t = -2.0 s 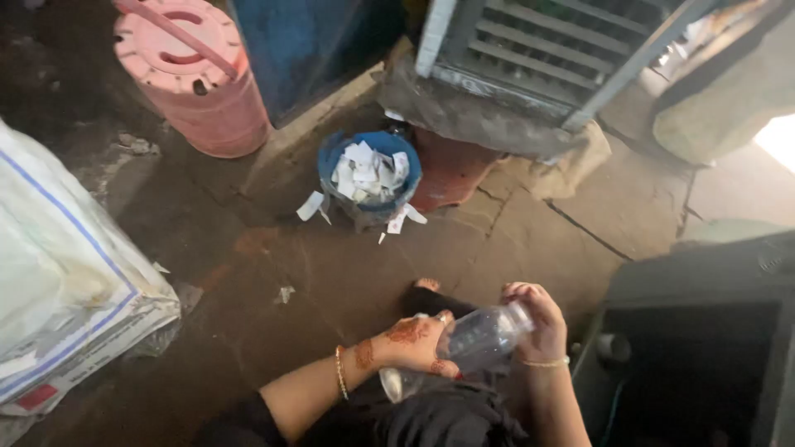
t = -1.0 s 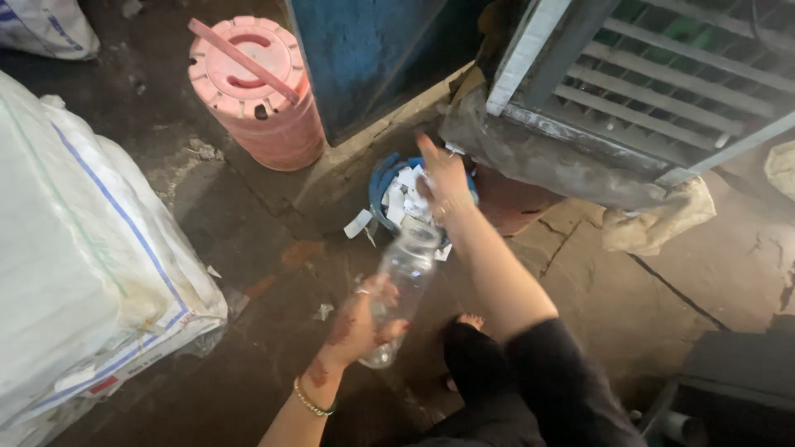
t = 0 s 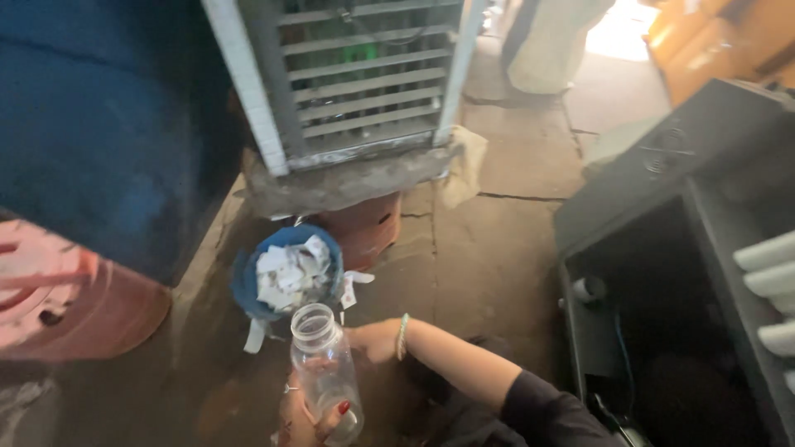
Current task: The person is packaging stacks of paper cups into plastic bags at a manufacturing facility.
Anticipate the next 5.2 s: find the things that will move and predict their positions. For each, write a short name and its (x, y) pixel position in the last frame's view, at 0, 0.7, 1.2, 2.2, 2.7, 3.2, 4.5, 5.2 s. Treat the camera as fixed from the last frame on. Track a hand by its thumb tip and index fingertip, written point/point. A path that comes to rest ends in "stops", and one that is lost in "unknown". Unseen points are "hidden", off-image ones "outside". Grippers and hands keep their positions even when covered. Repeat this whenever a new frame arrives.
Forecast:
clear plastic bottle: (325, 375) (483, 317) (580, 320) (781, 102) (793, 116) hidden hidden hidden
light blue bottle cap: hidden (572, 284) (694, 310) outside outside hidden hidden hidden
black round stool: hidden hidden hidden hidden hidden outside (646, 281) hidden
left hand: (342, 403)/(320, 362) (484, 349)/(473, 292) (573, 351)/(574, 290) (785, 138)/(768, 95) (727, 160)/(721, 153) (518, 329)/(501, 317) unknown
right hand: (363, 363)/(313, 340) (592, 312)/(574, 253) (704, 347)/(668, 279) unknown

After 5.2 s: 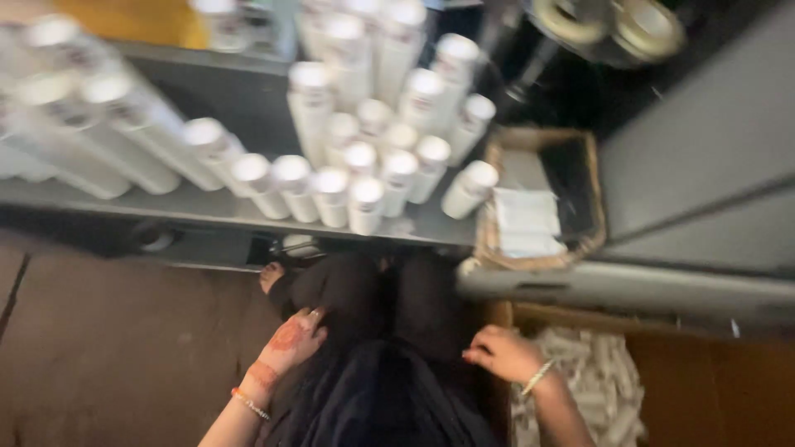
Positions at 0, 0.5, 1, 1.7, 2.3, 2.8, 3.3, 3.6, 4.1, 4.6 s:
short stack of paper cups: (397, 183) (492, 211) (482, 243) (481, 262) (440, 277) (437, 292) (446, 314) (448, 315) (458, 308) (459, 313)
left hand: (322, 331)/(326, 308) (435, 259)/(435, 257) (443, 250)/(441, 249) (447, 254)/(444, 239) (448, 298)/(440, 273) (421, 323)/(420, 290) (437, 340)/(418, 307) (438, 341)/(416, 306) (429, 336)/(418, 292) (429, 337)/(423, 291)
right hand: (465, 353)/(470, 337) (501, 212)/(515, 203) (502, 236)/(513, 223) (456, 264)/(481, 252) (424, 353)/(432, 322) (459, 306)/(456, 278) (457, 347)/(452, 295) (460, 338)/(459, 296) (470, 327)/(471, 291) (462, 336)/(479, 297)

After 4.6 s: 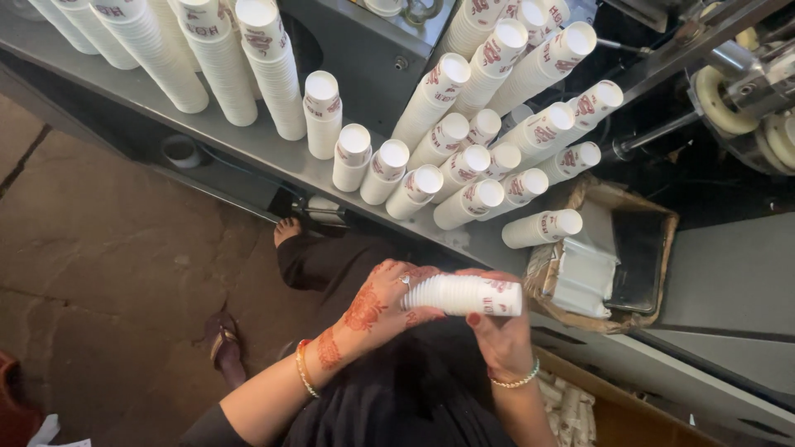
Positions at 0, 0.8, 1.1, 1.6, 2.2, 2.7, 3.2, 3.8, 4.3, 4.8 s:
short stack of paper cups: (462, 296) (469, 297) (477, 301) (489, 303) (515, 301) (515, 303) (443, 237) (459, 224) (452, 206) (457, 205)
left hand: (439, 316)/(433, 270) (439, 319)/(436, 274) (443, 319)/(441, 277) (445, 316)/(437, 272) (447, 322)/(446, 269) (451, 321)/(451, 268) (406, 250)/(409, 240) (435, 206)/(436, 192) (435, 232)/(431, 235) (417, 243)/(415, 239)
right hand: (474, 315)/(491, 276) (473, 317)/(488, 273) (488, 323)/(501, 275) (476, 317)/(499, 283) (505, 319)/(530, 278) (504, 316)/(536, 273) (423, 252)/(444, 232) (441, 241)/(458, 227) (462, 202)/(466, 195) (716, 128)/(722, 117)

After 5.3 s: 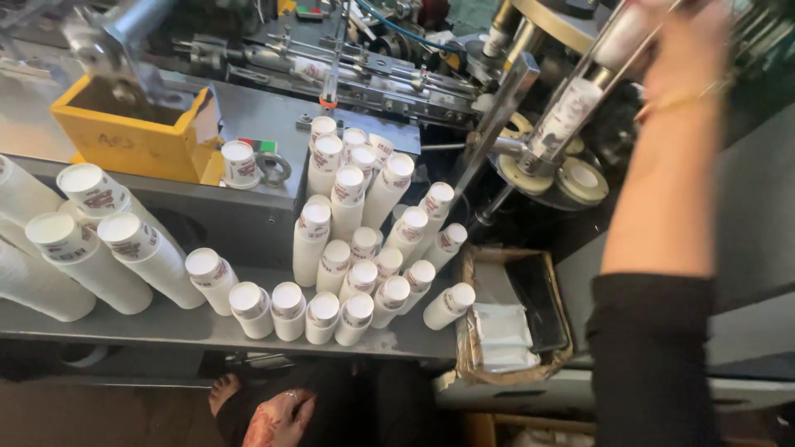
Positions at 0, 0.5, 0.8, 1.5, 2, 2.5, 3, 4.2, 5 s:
stack of paper cups: (627, 31) (463, 269) (375, 397) (379, 355) stops
left hand: (308, 403)/(311, 391) (325, 370)/(329, 362) (304, 355)/(341, 347) (369, 383)/(354, 374) (368, 371)/(368, 387) (367, 374)/(367, 381) (363, 385)/(366, 385) (422, 412)/(407, 430) (420, 432)/outside

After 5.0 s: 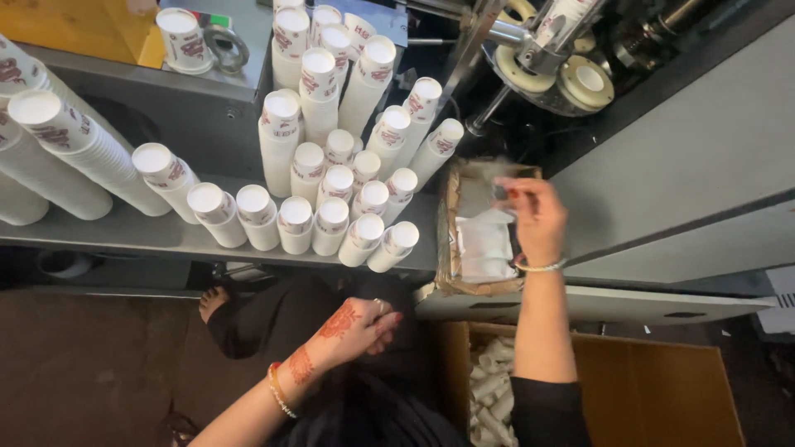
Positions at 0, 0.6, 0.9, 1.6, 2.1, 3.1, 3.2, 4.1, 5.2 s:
short stack of paper cups: (393, 246) (393, 246) (393, 246) (393, 246) (393, 246) (387, 391) (383, 367) hidden hidden
short stack of paper cups: (370, 202) (370, 202) (370, 202) (370, 202) (370, 202) (370, 202) (370, 202) (370, 202) (358, 246)
clear plastic bag: (494, 205) (463, 312) (413, 334) (378, 357) (378, 323) (393, 370) (392, 349) hidden hidden
left hand: (398, 316)/(389, 332) (455, 284)/(449, 278) (339, 300)/(352, 297) (367, 314)/(372, 298) (401, 364)/(398, 358) (398, 293)/(402, 282) (405, 326)/(410, 304) (362, 289)/(367, 284) (365, 287)/(374, 282)
right hand: (511, 192)/(509, 189) (495, 289)/(499, 286) (465, 302)/(463, 301) (402, 327)/(403, 327) (391, 309)/(395, 310) (411, 310)/(410, 305) (428, 302)/(428, 296) (380, 216)/(383, 205) (392, 314)/(398, 298)

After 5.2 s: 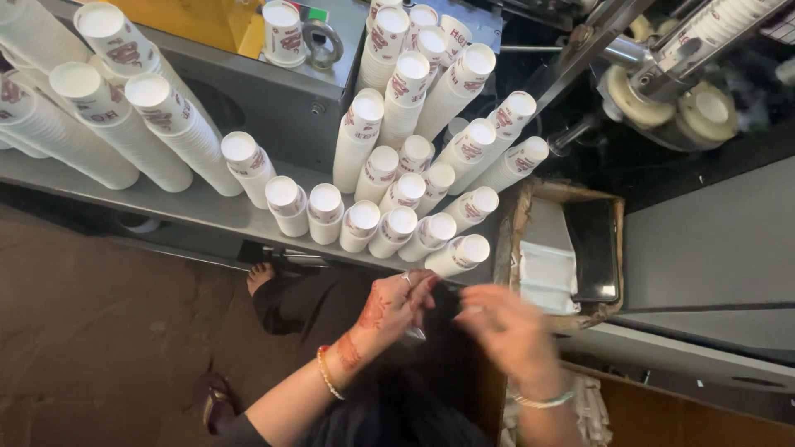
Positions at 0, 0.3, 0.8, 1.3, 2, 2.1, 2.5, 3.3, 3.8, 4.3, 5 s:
stack of paper cups: (457, 256) (457, 256) (457, 256) (457, 256) (457, 256) (457, 256) (453, 329) outside hidden hidden hidden
clear plastic bag: (416, 330) (428, 343) (432, 332) (449, 341) (498, 339) (511, 305) (442, 313) (467, 377) hidden hidden hidden
clear plastic bag: hidden hidden hidden hidden hidden hidden hidden hidden (540, 254) (556, 251) (437, 361)
left hand: (430, 282)/(438, 278) (411, 261)/(418, 257) (404, 274)/(410, 273) (437, 323)/(445, 306) (455, 321)/(456, 322) (446, 282)/(452, 282) (415, 290)/(416, 287) (487, 368)/(486, 347) (463, 332)/(458, 325) (466, 306)/(465, 307) (451, 325)/(433, 328)
right hand: (459, 314)/(467, 298) (447, 325)/(442, 327) (452, 349)/(449, 354) (449, 324)/(445, 318) (479, 301)/(478, 299) (501, 277)/(498, 273) (452, 276)/(455, 269) (490, 390)/(510, 377) (551, 224)/(553, 226) (565, 259)/(565, 253) (490, 250)/(495, 243)

